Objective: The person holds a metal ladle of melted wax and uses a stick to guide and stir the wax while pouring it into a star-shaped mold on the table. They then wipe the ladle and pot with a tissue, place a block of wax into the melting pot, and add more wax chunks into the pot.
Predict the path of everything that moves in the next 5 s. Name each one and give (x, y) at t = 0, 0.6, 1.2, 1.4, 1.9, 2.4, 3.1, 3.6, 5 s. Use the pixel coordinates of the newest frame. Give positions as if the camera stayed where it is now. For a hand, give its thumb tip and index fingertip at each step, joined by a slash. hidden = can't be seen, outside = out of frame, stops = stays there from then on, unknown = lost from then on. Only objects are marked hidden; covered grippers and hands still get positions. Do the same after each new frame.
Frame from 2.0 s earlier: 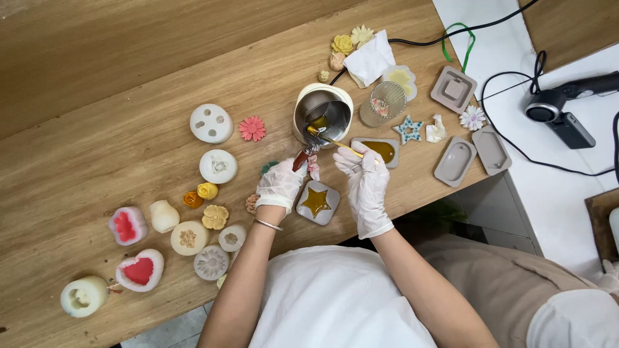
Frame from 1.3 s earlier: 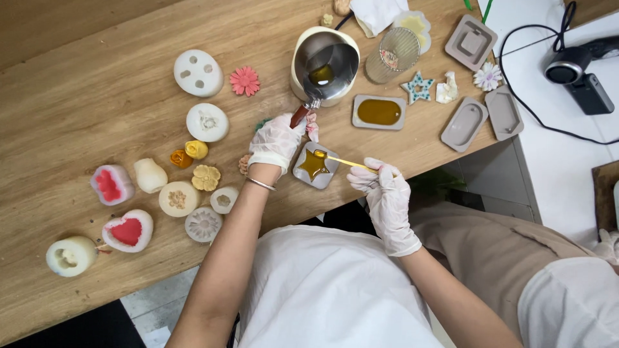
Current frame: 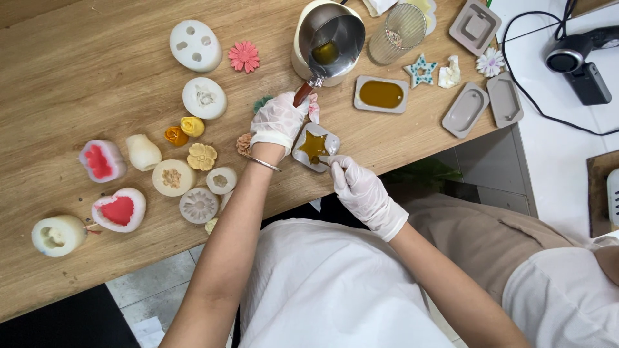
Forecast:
thin gold stirring spoon: (330, 162) (366, 123) (345, 76) (349, 74) (352, 69) (345, 77) (345, 75) (343, 74) (330, 152)
right hand: (333, 167)/(331, 163) (390, 117)/(379, 117) (379, 83)/(360, 76) (380, 85)/(363, 76) (382, 83)/(367, 73) (375, 85)/(359, 77) (376, 85)/(360, 76) (376, 84)/(360, 76) (357, 153)/(343, 150)

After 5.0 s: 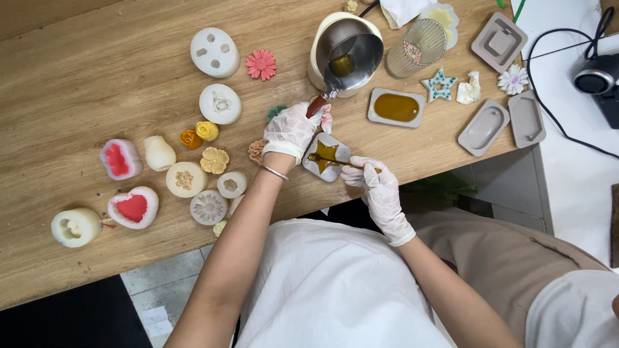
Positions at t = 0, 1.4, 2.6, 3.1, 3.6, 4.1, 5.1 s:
thin gold stirring spoon: (341, 163) (336, 166) (362, 86) (365, 87) (364, 87) (362, 90) (348, 164)
right hand: (369, 166)/(355, 161) (357, 177)/(348, 169) (395, 97)/(378, 88) (396, 100)/(380, 90) (396, 100)/(380, 90) (398, 102)/(380, 93) (378, 166)/(363, 163)

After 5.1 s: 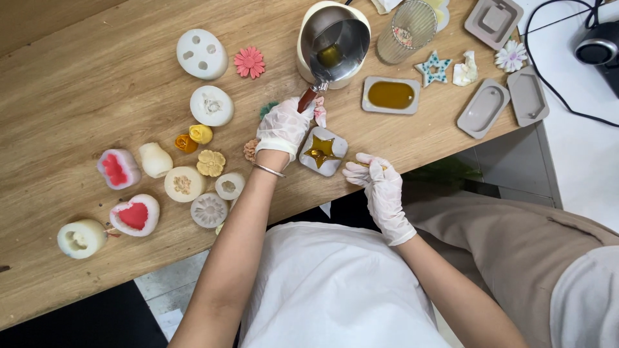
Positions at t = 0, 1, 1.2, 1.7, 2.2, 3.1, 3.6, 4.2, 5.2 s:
thin gold stirring spoon: (345, 160) (346, 152) (346, 150) (345, 153) (340, 154) (350, 74) (341, 79) (348, 78) (350, 78)
right hand: (376, 160)/(360, 158) (369, 152)/(356, 149) (370, 150)/(356, 148) (360, 153)/(350, 149) (343, 161)/(340, 150) (389, 92)/(372, 80) (370, 94)/(356, 82) (376, 91)/(362, 80) (379, 91)/(364, 81)

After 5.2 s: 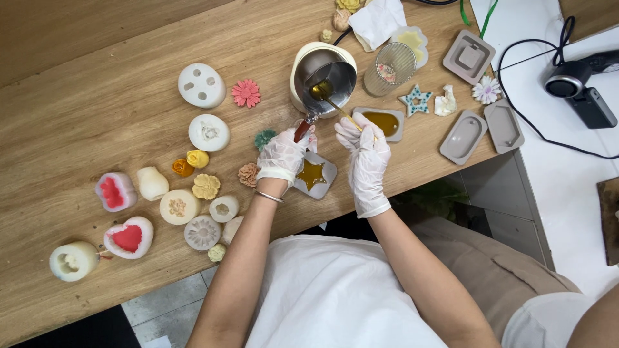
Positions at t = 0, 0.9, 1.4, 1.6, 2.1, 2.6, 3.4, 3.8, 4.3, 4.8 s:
thin gold stirring spoon: (343, 112) (354, 150) (346, 189) (348, 191) (339, 192) (341, 194) (363, 115) (341, 114) stops
left hand: (314, 133)/(309, 133) (313, 139)/(309, 135) (313, 138)/(309, 137) (313, 140)/(310, 135) (309, 137)/(314, 137) (311, 136)/(312, 137) (312, 139)/(309, 137) (313, 131)/(311, 142) stops
right hand: (370, 125)/(356, 115) (394, 163)/(376, 154) (380, 192)/(364, 188) (373, 192)/(360, 188) (356, 202)/(348, 193) (357, 214)/(348, 200) (400, 133)/(384, 122) (369, 126)/(355, 116) stops

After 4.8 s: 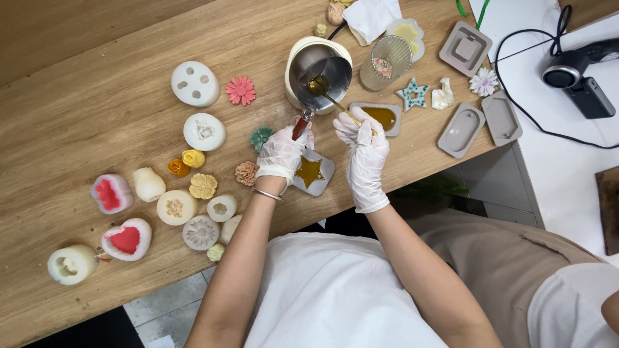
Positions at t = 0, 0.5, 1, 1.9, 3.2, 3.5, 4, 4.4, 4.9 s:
thin gold stirring spoon: (340, 107) (342, 110) (346, 119) (345, 170) (338, 167) (359, 119) (333, 105) (338, 106) (341, 106)
right hand: (367, 121)/(355, 111) (371, 122)/(357, 112) (387, 136)/(370, 126) (368, 170)/(358, 170) (351, 157)/(347, 162) (401, 130)/(383, 123) (363, 118)/(350, 109) (368, 119)/(355, 109) (369, 119)/(358, 110)

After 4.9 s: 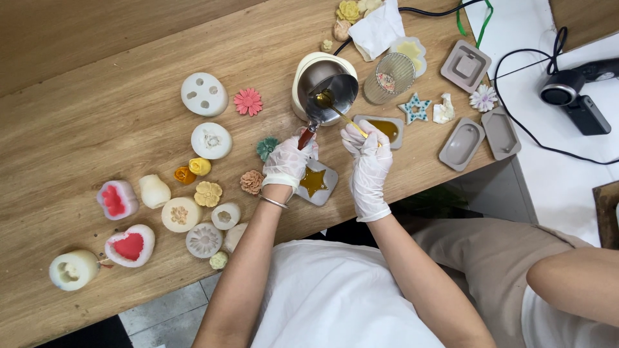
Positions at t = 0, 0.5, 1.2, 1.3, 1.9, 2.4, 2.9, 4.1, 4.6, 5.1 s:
thin gold stirring spoon: (347, 119) (345, 119) (354, 156) (350, 166) (343, 183) (346, 180) (341, 175) (343, 121) stops
right hand: (375, 132)/(364, 123) (375, 132)/(363, 124) (397, 167)/(380, 160) (392, 175)/(375, 170) (372, 181)/(357, 180) (378, 178)/(365, 179) (366, 169)/(360, 173) (368, 136)/(357, 127) stops

